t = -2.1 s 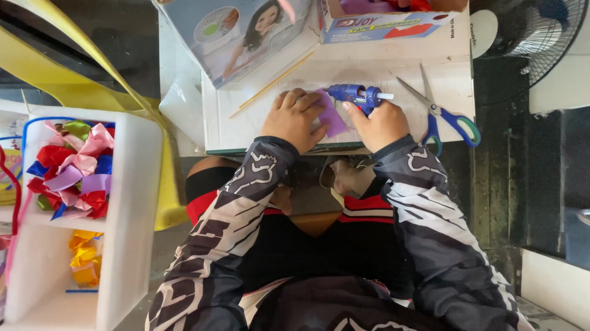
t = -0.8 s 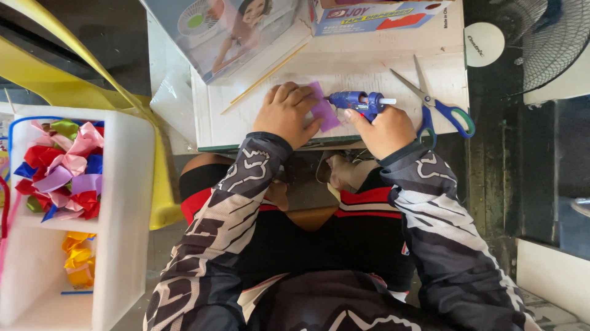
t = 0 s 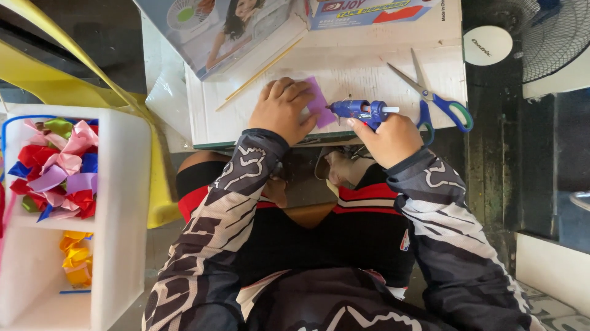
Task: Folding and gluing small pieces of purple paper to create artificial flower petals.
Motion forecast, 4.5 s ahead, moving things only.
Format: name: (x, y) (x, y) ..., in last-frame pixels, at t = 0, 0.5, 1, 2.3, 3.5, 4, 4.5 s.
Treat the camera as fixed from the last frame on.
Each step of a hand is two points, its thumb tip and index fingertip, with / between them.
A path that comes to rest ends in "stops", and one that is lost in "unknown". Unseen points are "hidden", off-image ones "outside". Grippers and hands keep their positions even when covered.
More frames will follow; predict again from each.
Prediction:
purple paper piece: (318, 102) (318, 102) (317, 101) (317, 127) stops
blue hot glue gun: (363, 111) (370, 119) (399, 112) (387, 87) stops
left hand: (316, 115)/(311, 97) (316, 115)/(312, 96) (315, 114)/(309, 90) (319, 119)/(331, 103) (306, 112)/(318, 113) (306, 110)/(320, 109) (311, 111)/(326, 118)
right hand: (350, 122)/(367, 123) (354, 126)/(372, 127) (379, 117)/(392, 126) (346, 113)/(346, 100) (332, 119)/(329, 119) (341, 132)/(328, 121) (351, 117)/(335, 115)

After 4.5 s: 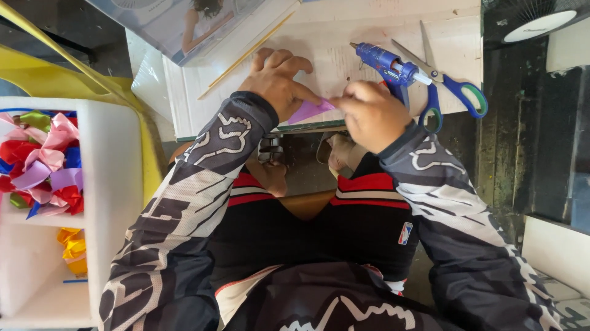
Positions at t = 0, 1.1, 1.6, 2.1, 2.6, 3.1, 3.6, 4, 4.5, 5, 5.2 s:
purple paper piece: (310, 110) (318, 109) (316, 109) (322, 104) (326, 103) (325, 102) (322, 100) (323, 103) (327, 106) (326, 123) (325, 123)
left hand: (305, 97)/(321, 104) (325, 101)/(316, 102) (309, 95)/(307, 85) (317, 105)/(306, 86) (323, 112)/(310, 84) (324, 112)/(310, 84) (325, 108)/(310, 82) (337, 120)/(313, 84) (344, 121)/(324, 87) (346, 124)/(328, 90) (346, 124)/(330, 91)
right hand: (349, 103)/(332, 101) (354, 137)/(354, 139) (354, 139)/(358, 125) (330, 133)/(331, 129) (336, 124)/(345, 113) (341, 123)/(338, 126) (342, 117)/(347, 124) (366, 119)/(350, 130) (353, 125)/(356, 124) (357, 125)/(360, 117) (359, 123)/(361, 121)

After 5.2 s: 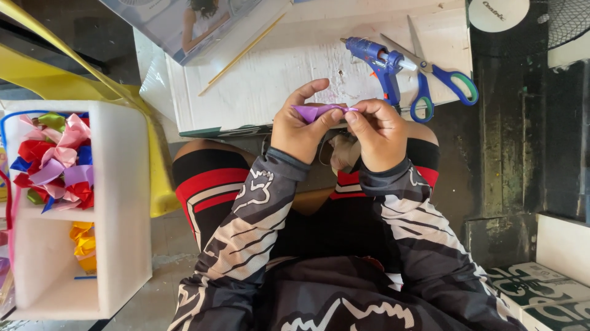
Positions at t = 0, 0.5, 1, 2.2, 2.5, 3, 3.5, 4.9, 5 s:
purple paper piece: (317, 112) (321, 108) (325, 112) (319, 115) (323, 118) (329, 119) (332, 114) (332, 109) (324, 110)
left hand: (336, 111)/(321, 81) (342, 113)/(320, 84) (343, 112)/(327, 86) (343, 113)/(328, 89) (345, 115)/(328, 87) (349, 120)/(333, 91) (359, 118)/(332, 81) (317, 121)/(314, 97) (329, 124)/(323, 111)
right hand: (349, 110)/(352, 109) (354, 111)/(357, 111) (357, 110)/(357, 106) (375, 112)/(363, 118) (358, 115)/(360, 113) (377, 116)/(366, 119) (370, 118)/(366, 125) (349, 130)/(345, 136) (337, 138)/(338, 142)

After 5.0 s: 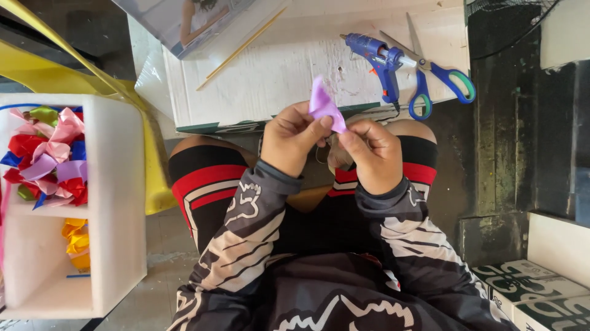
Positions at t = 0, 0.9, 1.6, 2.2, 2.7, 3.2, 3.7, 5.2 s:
purple paper piece: (324, 106) (342, 107) (347, 108) (336, 105) (332, 125) (333, 126) (330, 131) (327, 128)
left hand: (329, 120)/(322, 107) (338, 121)/(336, 116) (340, 123)/(339, 115) (340, 124)/(332, 110) (343, 131)/(344, 127) (340, 126)/(342, 125) (333, 118)/(336, 122) (325, 107)/(326, 110)
right hand: (337, 134)/(338, 138) (351, 124)/(351, 127) (343, 121)/(344, 122) (363, 119)/(362, 103) (342, 102)/(345, 103) (347, 105)/(353, 97) (342, 125)/(340, 128) (346, 126)/(338, 127)

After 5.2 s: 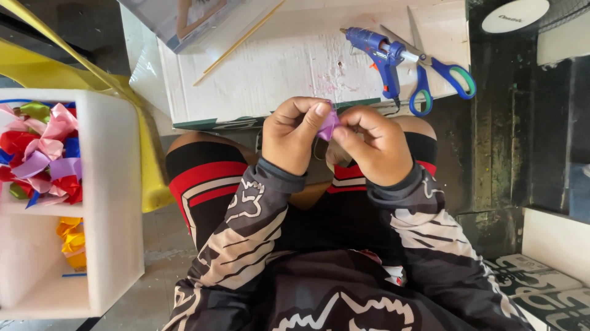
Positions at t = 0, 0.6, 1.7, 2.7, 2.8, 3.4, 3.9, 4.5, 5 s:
purple paper piece: (328, 124) (332, 126) (323, 121) (303, 130) (300, 130) (315, 137) (316, 137) stops
blue-handled scissors: (426, 62) (426, 62) (426, 62) (440, 73) (464, 72) (364, 158) stops
left hand: (327, 102)/(328, 106) (333, 105)/(335, 109) (320, 113)/(324, 118) (321, 135)/(322, 136) (321, 136)/(320, 143) (351, 150)/(345, 149) (347, 145)/(341, 150) (349, 150)/(342, 156) (343, 148)/(339, 154)
right hand: (349, 121)/(339, 123) (342, 126)/(342, 135) (497, 87)/(512, 33) (427, 95)/(442, 98) (442, 94)/(467, 75) (367, 202)/(367, 140) (368, 195)/(370, 148) (366, 199)/(366, 143) (362, 197)/(364, 151)

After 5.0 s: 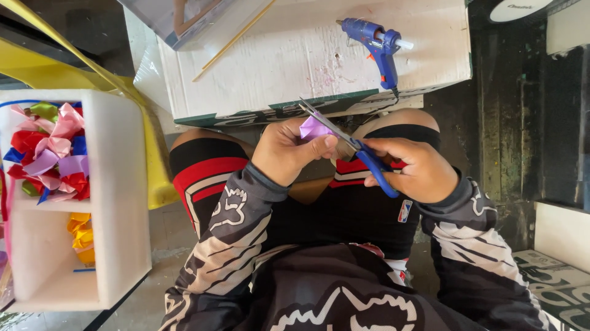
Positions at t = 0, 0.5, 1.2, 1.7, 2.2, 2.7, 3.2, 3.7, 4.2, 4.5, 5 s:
purple paper piece: (314, 129) (318, 128) (319, 130) (315, 142) (313, 162) (304, 134) (283, 125) (286, 125) stops
blue hot glue gun: (376, 41) (376, 41) (376, 41) (376, 41) (376, 41) (376, 41) (380, 85) (373, 113) (372, 112) (374, 111) (382, 108)
blue-handled scissors: (357, 145) (367, 137) (359, 145) (397, 124) (475, 66) (436, 40) stops
left hand: (338, 136)/(333, 143) (341, 137)/(335, 143) (342, 139)/(336, 144) (339, 150)/(335, 140) (334, 169)/(321, 158) (321, 143)/(314, 136) (303, 129)/(291, 125) (308, 129)/(295, 127) (308, 126)/(294, 125) stops
right hand: (360, 187)/(361, 141) (365, 186)/(368, 129) (361, 180)/(365, 142) (383, 165)/(396, 124) (446, 93)/(477, 59) (399, 72)/(409, 36) (359, 97)/(366, 104) (356, 122)/(366, 118) (353, 123)/(368, 118) (353, 123)/(369, 118) (364, 113)/(383, 109)

